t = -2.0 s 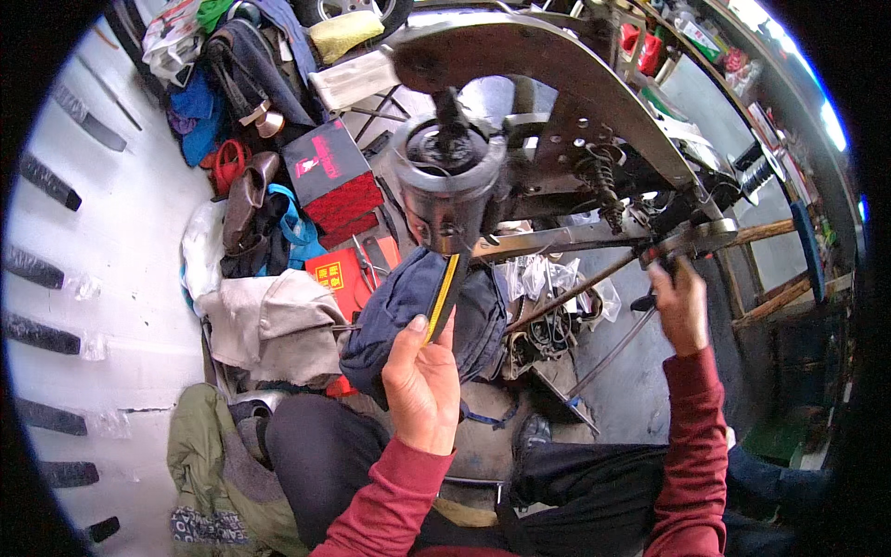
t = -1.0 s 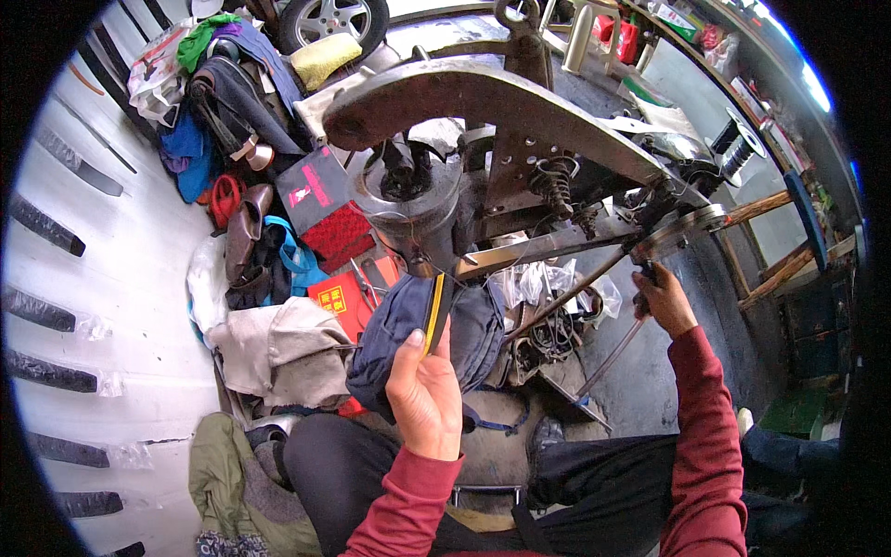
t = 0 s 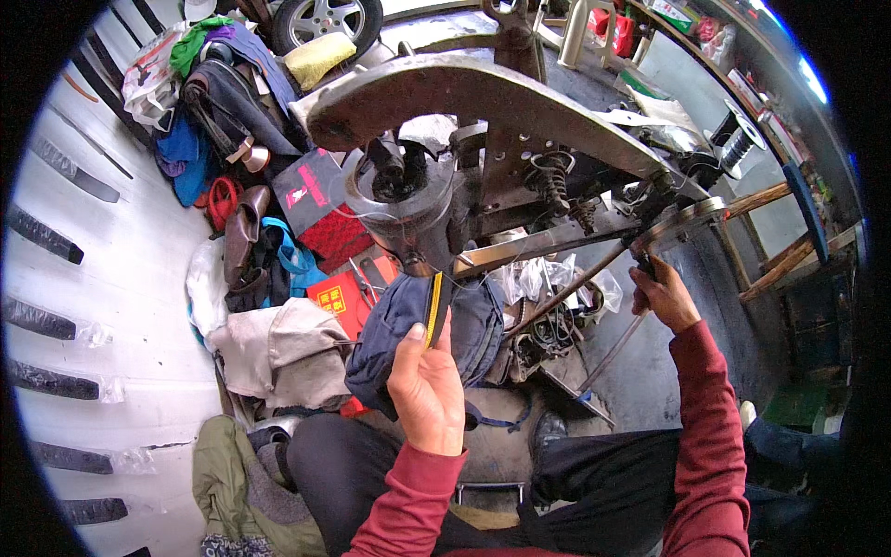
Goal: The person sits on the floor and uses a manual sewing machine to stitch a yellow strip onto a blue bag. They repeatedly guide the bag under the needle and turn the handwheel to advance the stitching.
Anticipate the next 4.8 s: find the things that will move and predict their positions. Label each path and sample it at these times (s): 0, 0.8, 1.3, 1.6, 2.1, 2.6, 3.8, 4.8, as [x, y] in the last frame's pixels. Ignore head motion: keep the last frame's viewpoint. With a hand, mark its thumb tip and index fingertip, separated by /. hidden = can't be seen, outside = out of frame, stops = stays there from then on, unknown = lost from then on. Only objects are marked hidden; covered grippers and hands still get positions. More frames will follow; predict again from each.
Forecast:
navy blue bag with yellow zipper strip: [420, 333] [421, 328] [416, 327] [413, 327] [411, 325] [408, 317] [397, 306] [402, 303]
left hand: [416, 329]/[423, 320] [416, 324]/[423, 320] [415, 320]/[421, 315] [414, 316]/[420, 316] [413, 312]/[414, 311] [412, 310]/[416, 313] [406, 296]/[420, 289] [409, 294]/[424, 289]
right hand: [645, 263]/[644, 263] [696, 245]/[696, 236] [680, 245]/[681, 239] [706, 230]/[701, 231] [710, 230]/[706, 230] [712, 223]/[707, 225] [651, 263]/[652, 271] [671, 254]/[668, 256]

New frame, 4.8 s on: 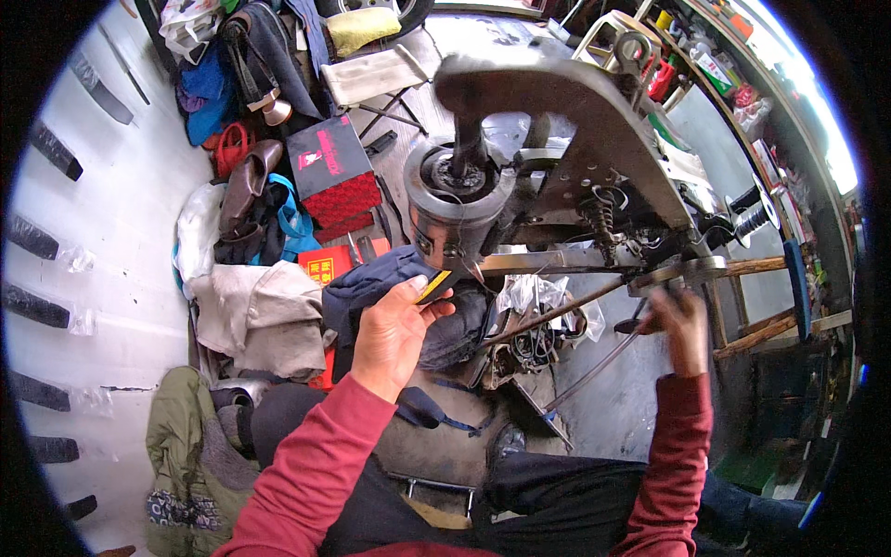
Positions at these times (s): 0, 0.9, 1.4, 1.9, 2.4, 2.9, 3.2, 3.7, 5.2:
navy blue bag with yellow zipper strip: [404, 290] [405, 285] [405, 285] [401, 285] [398, 282] [400, 285] [398, 283] [398, 281] [438, 309]
left hand: [414, 282]/[428, 280] [416, 279]/[432, 277] [417, 276]/[432, 273] [417, 275]/[432, 275] [417, 279]/[435, 283] [419, 279]/[436, 280] [420, 277]/[437, 277] [424, 276]/[436, 279] [401, 324]/[394, 317]
right hand: [664, 298]/[661, 300] [653, 305]/[650, 300] [672, 299]/[667, 294] [694, 292]/[687, 286] [699, 288]/[695, 282] [704, 282]/[699, 282] [630, 308]/[631, 308] [654, 301]/[656, 296] [420, 308]/[412, 301]

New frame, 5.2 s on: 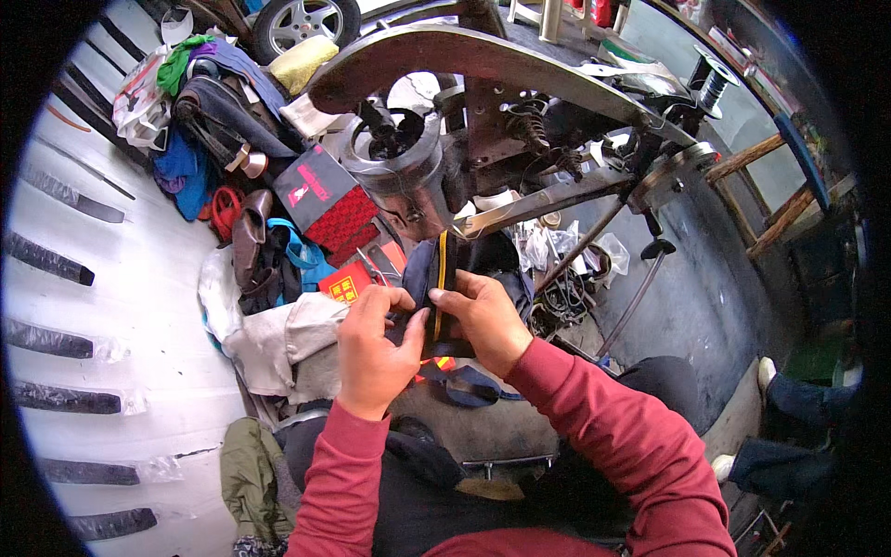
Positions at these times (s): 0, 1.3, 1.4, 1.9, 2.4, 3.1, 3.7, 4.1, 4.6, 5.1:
navy blue bag with yellow zipper strip: [448, 285] [444, 286] [443, 284] [438, 281] [439, 280] [439, 281] [437, 280] [436, 278] [421, 295] [424, 298]
left hand: [417, 310]/[407, 304] [426, 307]/[421, 307] [426, 307]/[420, 306] [425, 311]/[418, 310] [426, 312]/[420, 310] [430, 314]/[422, 313] [440, 322]/[434, 318] [434, 321]/[429, 314] [440, 345]/[436, 340] [439, 337]/[493, 319]
right hand: [432, 290]/[424, 286] [446, 286]/[454, 298] [447, 286]/[451, 294] [436, 289]/[431, 287] [436, 291]/[431, 293] [441, 295]/[445, 292] [449, 311]/[459, 305] [448, 311]/[451, 307] [438, 302]/[440, 305] [439, 300]/[447, 300]

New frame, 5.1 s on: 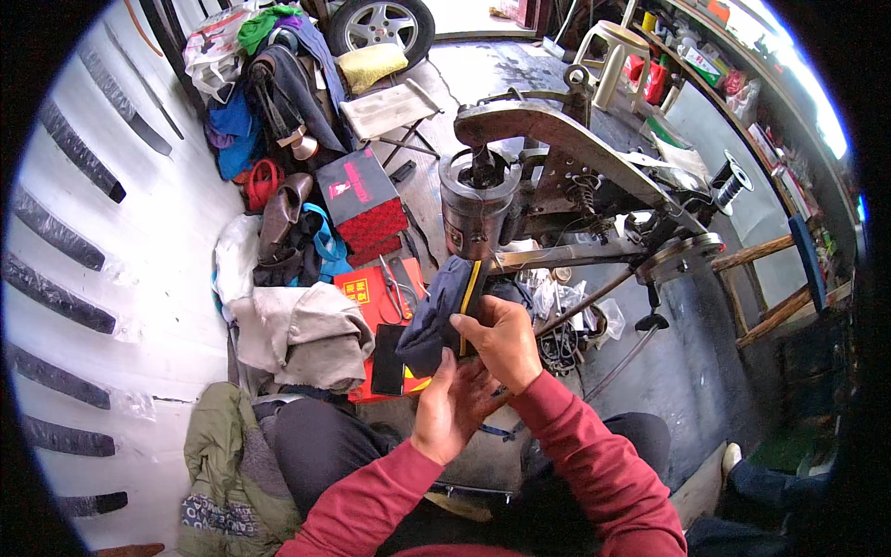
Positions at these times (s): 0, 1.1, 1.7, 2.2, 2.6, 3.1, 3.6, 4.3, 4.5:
left hand: [448, 350]/[499, 346] [443, 307]/[477, 301] [447, 313]/[467, 306] [448, 312]/[468, 305] [449, 311]/[471, 305] [454, 312]/[468, 297] stops
right hand: [455, 318]/[461, 320] [457, 321]/[455, 315] [455, 325]/[453, 316] [453, 327]/[451, 324] [454, 329]/[454, 328] [505, 289]/[525, 275] [508, 263]/[517, 262] [481, 332]/[481, 330] [465, 335]/[462, 332]

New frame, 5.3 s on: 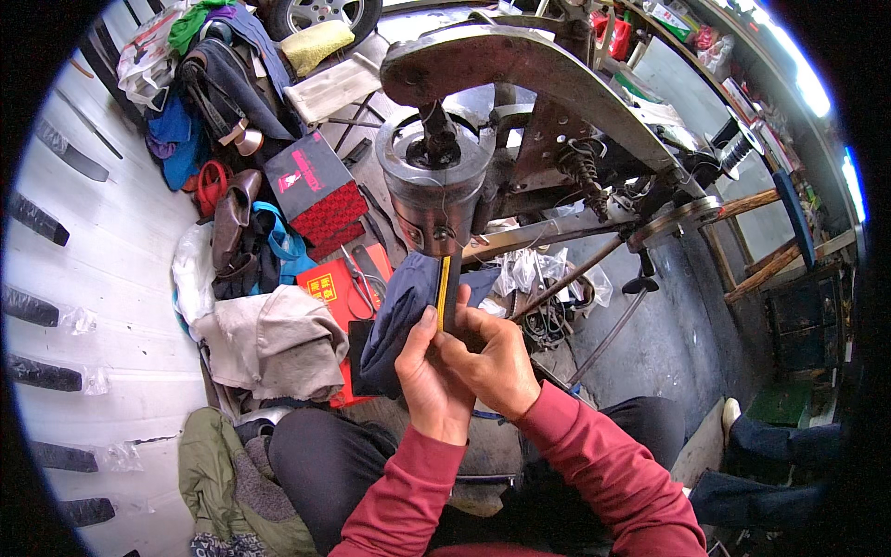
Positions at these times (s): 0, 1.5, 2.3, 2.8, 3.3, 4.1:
left hand: [422, 311]/[448, 289] [428, 313]/[434, 296] [432, 313]/[436, 298] [430, 314]/[436, 294] [428, 316]/[431, 304] [429, 308]/[431, 303]
right hand: [438, 339]/[447, 337] [501, 288]/[515, 259] [488, 243]/[492, 234] [647, 266]/[658, 256] [688, 237]/[689, 223] [687, 232]/[688, 233]

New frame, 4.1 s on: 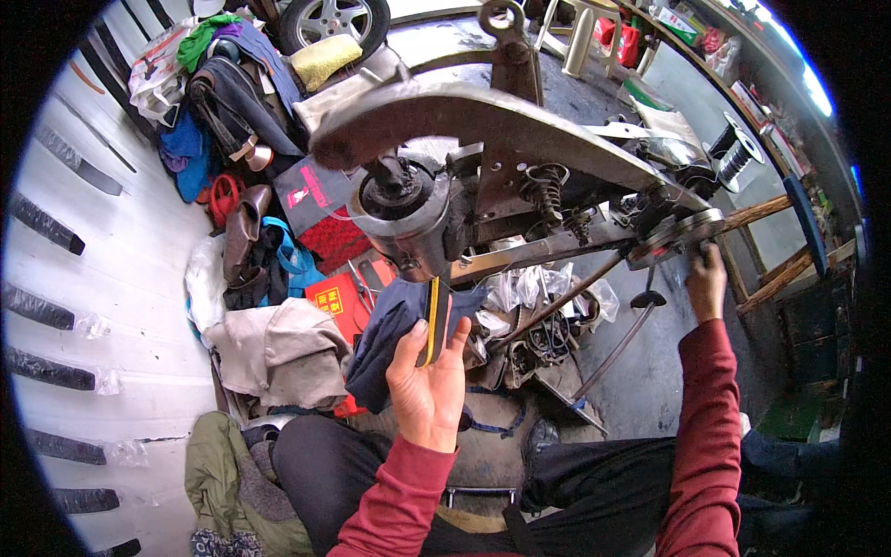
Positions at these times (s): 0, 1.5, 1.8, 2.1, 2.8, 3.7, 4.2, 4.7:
left hand: [420, 326]/[422, 321] [420, 316]/[427, 302] [419, 313]/[426, 305] [421, 313]/[429, 306] [421, 309]/[431, 295] [424, 305]/[433, 287] [427, 302]/[435, 297] [425, 305]/[435, 289]
right hand: [693, 245]/[694, 246] [651, 268]/[650, 265] [704, 240]/[703, 234] [679, 254]/[674, 260] [662, 271]/[659, 265] [703, 245]/[703, 237] [618, 287]/[614, 288] [471, 265]/[476, 257]

